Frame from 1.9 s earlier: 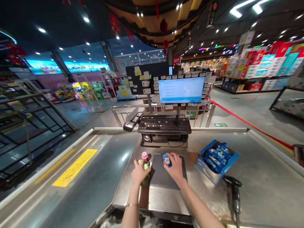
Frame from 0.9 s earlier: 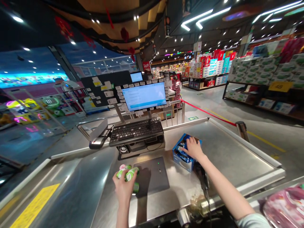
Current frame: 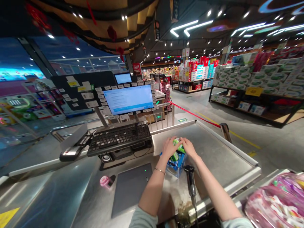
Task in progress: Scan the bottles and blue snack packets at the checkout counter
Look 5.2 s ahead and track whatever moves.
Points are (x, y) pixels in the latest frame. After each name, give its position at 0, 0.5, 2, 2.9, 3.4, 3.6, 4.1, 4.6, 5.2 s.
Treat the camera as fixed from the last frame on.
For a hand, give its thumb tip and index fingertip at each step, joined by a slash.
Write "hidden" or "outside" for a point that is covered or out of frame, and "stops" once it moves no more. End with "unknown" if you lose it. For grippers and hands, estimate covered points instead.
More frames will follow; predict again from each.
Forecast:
black handheld barcode scanner: (190, 174) (190, 174) (190, 174) (190, 176) (191, 174) (197, 167) (186, 157) (167, 184) (154, 196)
small green bottle: (175, 156) (170, 156) (170, 156) (170, 156) (170, 156) (170, 156) (171, 156) (146, 180) (137, 186)
small green bottle: (181, 149) (174, 153) stops
small pink bottle: (105, 181) (105, 181) (180, 139) (181, 145) stops
left hand: (181, 143)/(177, 139) (168, 142)/(170, 143) (161, 181)/(157, 171) (159, 189)/(158, 182) (160, 177)/(159, 170) (163, 164)/(161, 157) (169, 161)/(171, 150) (147, 186)/(143, 176) (139, 192)/(134, 183)
right hand: (181, 139)/(179, 140) (176, 142)/(175, 138) (178, 144)/(181, 137) (190, 179)/(198, 168) (190, 178)/(193, 175) (195, 171)/(199, 168) (186, 162)/(188, 161) (170, 191)/(173, 189) (158, 203)/(161, 199)

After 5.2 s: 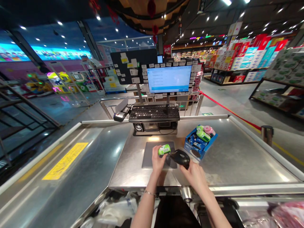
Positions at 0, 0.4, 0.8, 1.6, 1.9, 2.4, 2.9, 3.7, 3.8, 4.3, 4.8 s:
black handheld barcode scanner: (181, 158) (181, 158) (181, 158) (181, 155) (186, 153) (221, 150) (219, 152) (195, 155) (195, 155) (184, 158) (186, 156)
small green bottle: (164, 149) (165, 149) (166, 148) (135, 149) stops
small green bottle: (203, 136) (203, 136) (203, 136) (203, 136) (203, 136) (204, 132) (199, 135) (177, 143) (177, 142) (140, 158) (133, 158)
left hand: (165, 154)/(162, 147) (165, 153)/(162, 146) (166, 153)/(163, 146) (136, 151)/(132, 146) (156, 144)/(154, 138) (206, 138)/(200, 128) (199, 139)/(196, 132) (178, 146)/(173, 140) (178, 147)/(173, 140) (142, 160)/(139, 154) (154, 153)/(152, 147)
right hand: (183, 164)/(185, 164) (183, 165)/(185, 165) (183, 164)/(185, 164) (183, 161)/(185, 160) (187, 159)/(188, 157) (218, 156)/(219, 155) (216, 158)/(217, 156) (196, 161)/(196, 159) (196, 161)/(196, 159) (186, 164)/(187, 162) (187, 162)/(188, 160)

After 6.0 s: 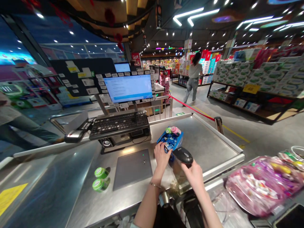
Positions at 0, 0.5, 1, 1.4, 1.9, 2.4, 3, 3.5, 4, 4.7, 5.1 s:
black handheld barcode scanner: (183, 156) (169, 162) (163, 164) (161, 165) (155, 168) (175, 156) (181, 155) (169, 158) (158, 166) (158, 166) (163, 164)
blue snack packet: (167, 148) (156, 155) (148, 158) (139, 162) (111, 182) stops
blue snack packet: hidden hidden hidden hidden hidden hidden (164, 144) (151, 150) (141, 159) (139, 161) (114, 176)
left hand: (170, 150)/(166, 144) (156, 157)/(153, 150) (151, 159)/(147, 153) (142, 164)/(136, 159) (109, 189)/(109, 179) (163, 147)/(160, 145) (163, 145)/(163, 141) (151, 152)/(150, 149) (147, 162)/(142, 155) (144, 163)/(138, 157) (127, 171)/(126, 166)
right hand: (183, 162)/(185, 159) (170, 168)/(171, 164) (164, 170)/(166, 166) (163, 172)/(164, 168) (156, 173)/(158, 170) (175, 162)/(177, 159) (180, 161)/(181, 158) (169, 164)/(171, 160) (159, 172)/(161, 169) (159, 172)/(161, 170) (164, 170)/(166, 167)

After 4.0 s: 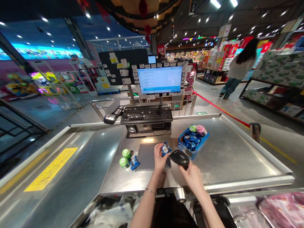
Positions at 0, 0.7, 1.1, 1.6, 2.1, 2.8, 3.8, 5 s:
black handheld barcode scanner: (180, 159) (180, 159) (185, 158) (203, 154) (206, 155) (188, 158) (182, 159) (205, 155)
blue snack packet: (165, 149) (162, 150) (138, 157) stops
blue snack packet: hidden hidden hidden hidden (191, 137) (172, 144) (146, 162) (146, 163)
left hand: (169, 153)/(165, 145) (165, 153)/(160, 146) (149, 156)/(148, 151) (196, 140)/(191, 134) (192, 138)/(194, 135) (168, 147)/(169, 146) (142, 159)/(143, 161) (189, 140)/(187, 132)
right hand: (181, 165)/(182, 162) (181, 165)/(182, 163) (187, 164)/(187, 162) (203, 158)/(204, 156) (206, 160)/(206, 158) (189, 165)/(189, 162) (183, 166)/(184, 164) (205, 161)/(206, 159)

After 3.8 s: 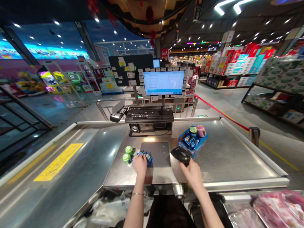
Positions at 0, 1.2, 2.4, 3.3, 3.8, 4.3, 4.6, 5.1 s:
black handheld barcode scanner: (181, 156) (203, 153) (177, 158) (175, 158) (177, 157) (199, 154) (204, 155) (200, 155)
blue snack packet: hidden (189, 137) (166, 149) (160, 148) (142, 152) (139, 147) stops
blue snack packet: hidden hidden hidden hidden hidden hidden (192, 137) (181, 138)
left hand: (144, 155)/(145, 157) (188, 139)/(187, 132) (166, 153)/(163, 144) (160, 152)/(156, 144) (143, 152)/(140, 147) (193, 142)/(191, 138) (192, 145)/(194, 140) (182, 141)/(180, 135)
right hand: (182, 162)/(183, 160) (203, 158)/(203, 156) (178, 164)/(179, 162) (176, 164)/(177, 161) (179, 162)/(179, 160) (198, 158)/(200, 157) (202, 159)/(204, 158) (198, 160)/(200, 157)

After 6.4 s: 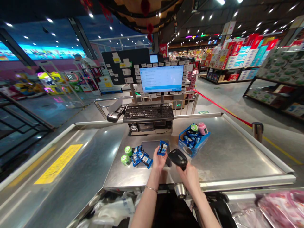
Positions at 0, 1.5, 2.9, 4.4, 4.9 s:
black handheld barcode scanner: (178, 158) (212, 154) (181, 156) (203, 153) (187, 156)
small green bottle: (194, 128) (194, 125) (163, 146) (149, 147) (149, 147)
small pink bottle: (203, 129) (203, 129) (203, 129) (199, 130) (174, 144)
right hand: (180, 165)/(180, 161) (211, 159)/(212, 156) (182, 162)/(182, 159) (204, 158)/(203, 156) (187, 161)/(188, 159)

